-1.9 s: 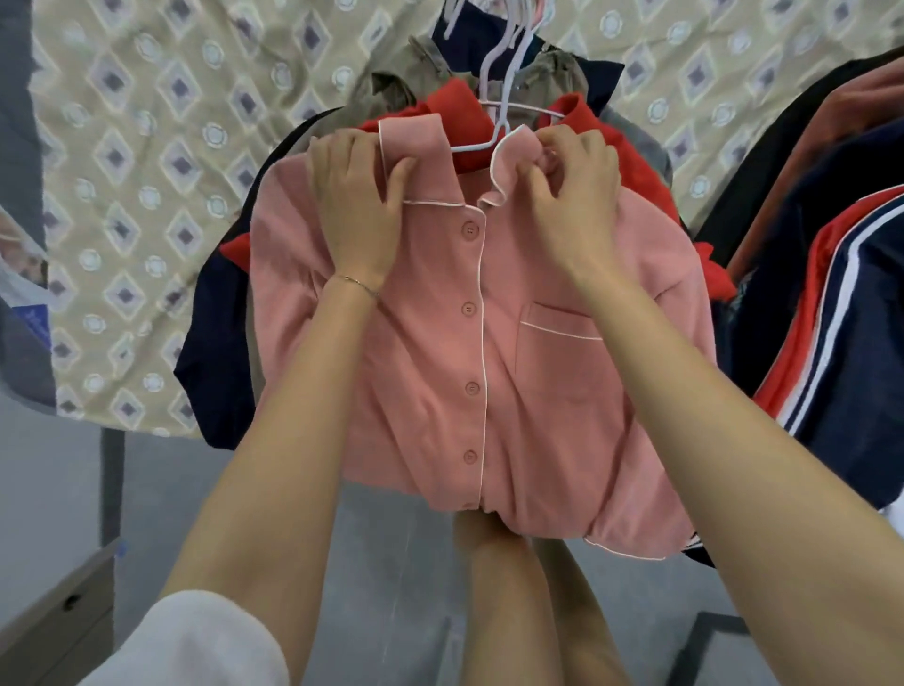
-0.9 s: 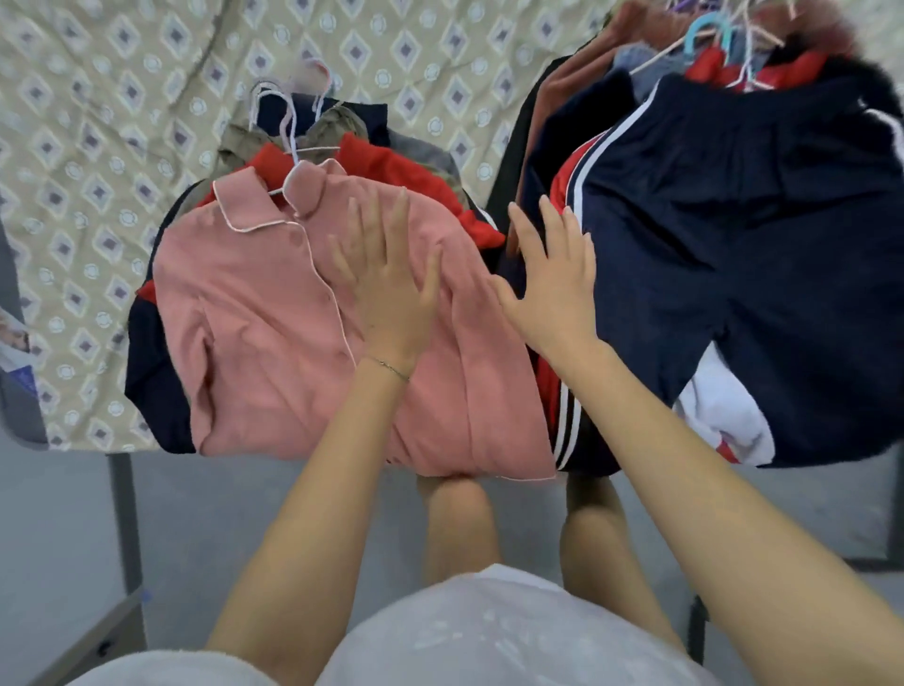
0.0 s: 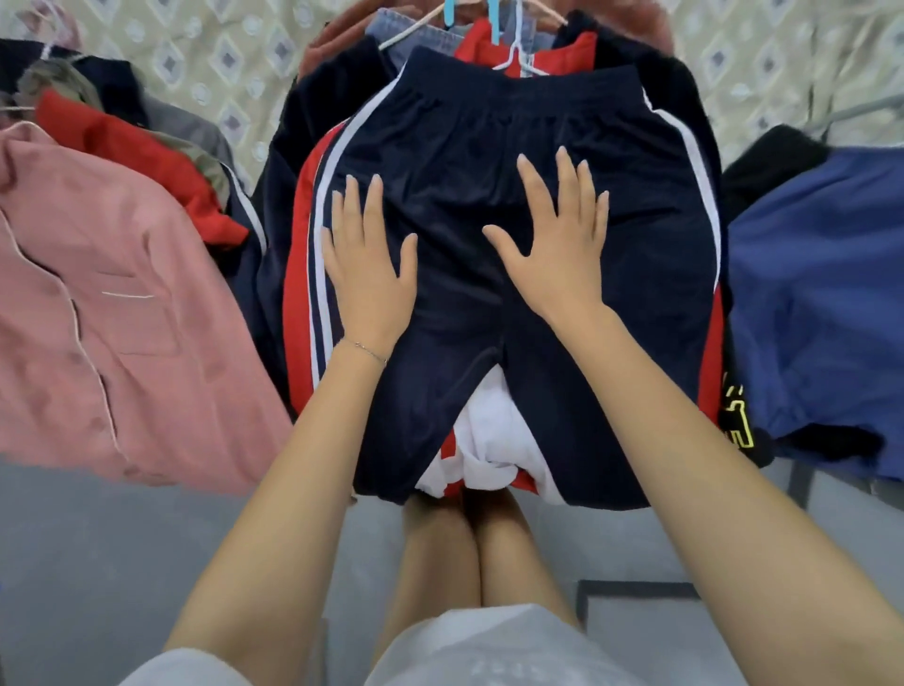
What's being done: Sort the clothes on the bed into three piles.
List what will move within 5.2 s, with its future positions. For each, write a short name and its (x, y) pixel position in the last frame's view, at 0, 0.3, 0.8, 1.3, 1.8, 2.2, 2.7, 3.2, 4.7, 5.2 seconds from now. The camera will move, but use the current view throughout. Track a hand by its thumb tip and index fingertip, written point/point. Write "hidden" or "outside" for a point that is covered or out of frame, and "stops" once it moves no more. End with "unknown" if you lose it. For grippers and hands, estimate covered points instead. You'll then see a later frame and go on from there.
navy track pants with white stripes: (501, 269) (501, 269) (508, 278) (508, 334) (518, 411) (579, 510) outside outside outside outside
left hand: (409, 232)/(372, 182) (419, 161)/(390, 114) (407, 100)/(391, 85) (440, 175)/(405, 177) (453, 317)/(384, 344) (560, 583)/(479, 653) outside outside outside outside
right hand: (494, 222)/(529, 157) (514, 162)/(554, 99) (509, 136)/(553, 82) (542, 170)/(574, 194) (592, 322)/(653, 366) (787, 641)/(840, 669) outside outside unknown

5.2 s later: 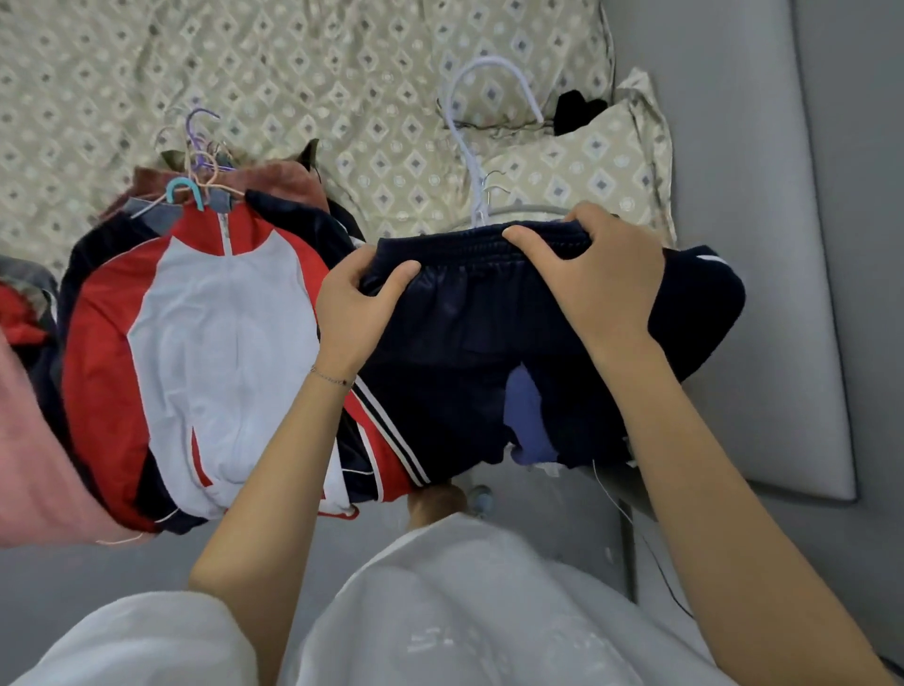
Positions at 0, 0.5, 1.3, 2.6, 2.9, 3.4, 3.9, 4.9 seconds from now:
navy track pants with white stripes: (508, 339) (500, 349) (518, 338) (539, 319) stops
left hand: (411, 260)/(406, 267) (434, 229)/(420, 242) (435, 225)/(425, 225) (329, 454)/(306, 412) (287, 439)/(260, 401) (181, 386)/(162, 349) (179, 310)/(157, 280) (137, 273)/(137, 276)
right hand: (514, 219)/(573, 257) (507, 226)/(519, 223) (494, 284)/(512, 242) (411, 462)/(426, 412) (354, 452)/(367, 402) (239, 366)/(257, 321) (238, 310)/(256, 269) (232, 268)/(257, 275)

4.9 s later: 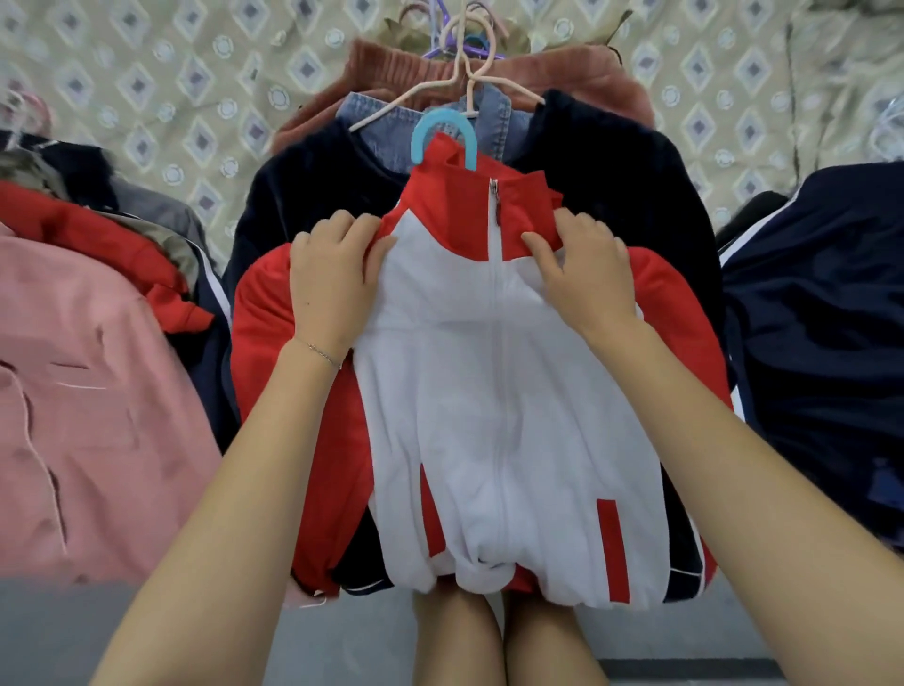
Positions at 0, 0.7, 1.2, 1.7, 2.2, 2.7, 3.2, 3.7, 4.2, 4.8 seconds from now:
red and white track jacket: (494, 389) (498, 604) outside outside outside outside outside outside outside (34, 412)
left hand: (383, 229)/(368, 232) (314, 598)/(310, 561) outside unknown
right hand: (530, 230)/(555, 243) (573, 607)/(672, 639) outside unknown

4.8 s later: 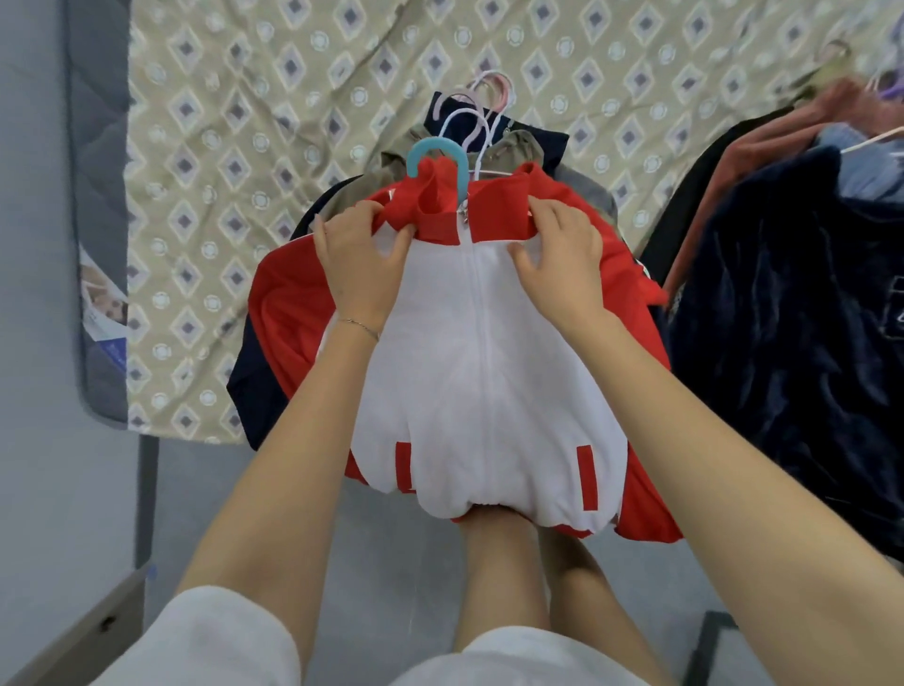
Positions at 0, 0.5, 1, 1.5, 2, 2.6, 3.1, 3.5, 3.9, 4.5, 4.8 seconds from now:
navy velvet top with pocket: (805, 339) (805, 339) (805, 339) (805, 339) (805, 339) (805, 339) (809, 345) (861, 392) outside outside outside
left hand: (406, 223)/(384, 216) (486, 287)/(454, 238) (746, 424)/(719, 367) (884, 469)/(863, 414) (864, 336)/(844, 284) (828, 204)/(819, 159) (846, 179)/(808, 165) outside/(888, 269) outside outside outside
right hand: (516, 245)/(524, 205) (559, 310)/(583, 249) (834, 480)/(886, 410) outside outside outside outside outside outside outside outside

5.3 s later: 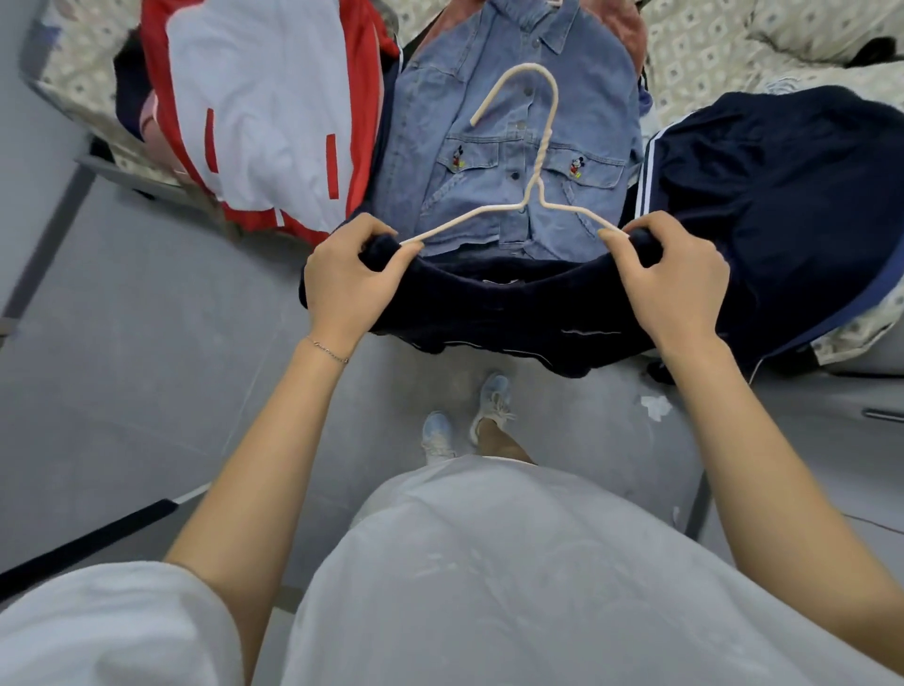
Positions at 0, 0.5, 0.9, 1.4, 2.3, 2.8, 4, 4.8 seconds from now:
navy velvet top with pocket: (501, 311) (397, 375) (326, 368) (249, 319) (107, 114) (126, 44) (238, 12) (282, 84)
left hand: (413, 239)/(393, 246) (261, 304)/(248, 313) (148, 336)/(144, 348) (42, 265)/(51, 272) outside outside outside outside
right hand: (607, 225)/(623, 239) (457, 256)/(486, 267) (335, 258)/(375, 265) (227, 206)/(271, 227) outside outside outside outside

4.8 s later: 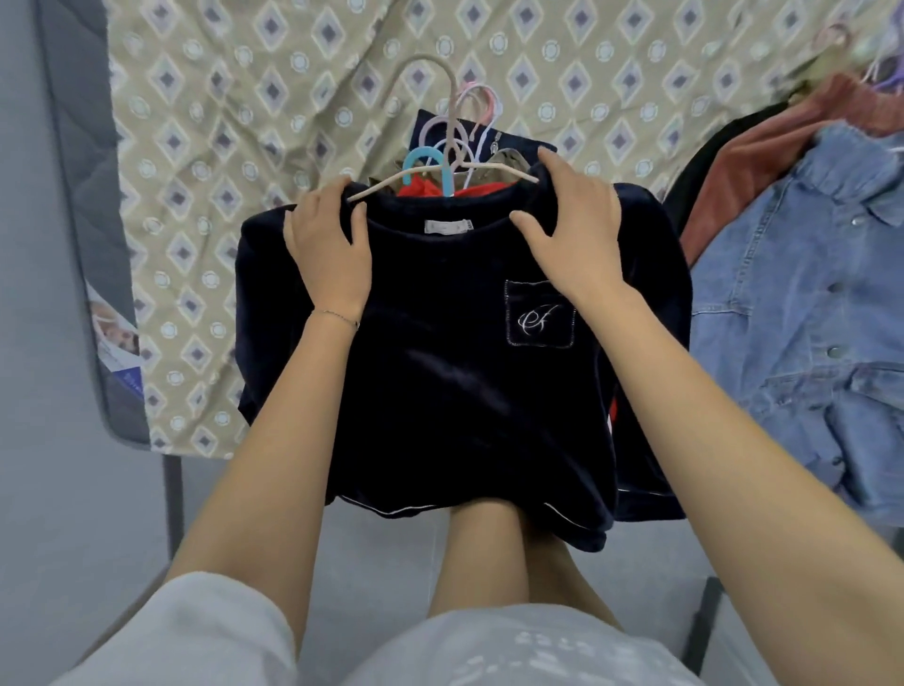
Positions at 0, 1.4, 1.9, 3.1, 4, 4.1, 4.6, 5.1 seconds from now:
navy velvet top with pocket: (459, 361) (488, 427) stops
light blue denim jacket: (819, 318) (819, 318) (819, 318) (868, 428) outside outside outside outside
left hand: (355, 204)/(346, 180) (800, 303)/(779, 255) (797, 213)/(758, 183) outside outside outside outside outside
right hand: (517, 205)/(543, 149) (901, 310)/outside (885, 204)/outside outside outside outside outside outside

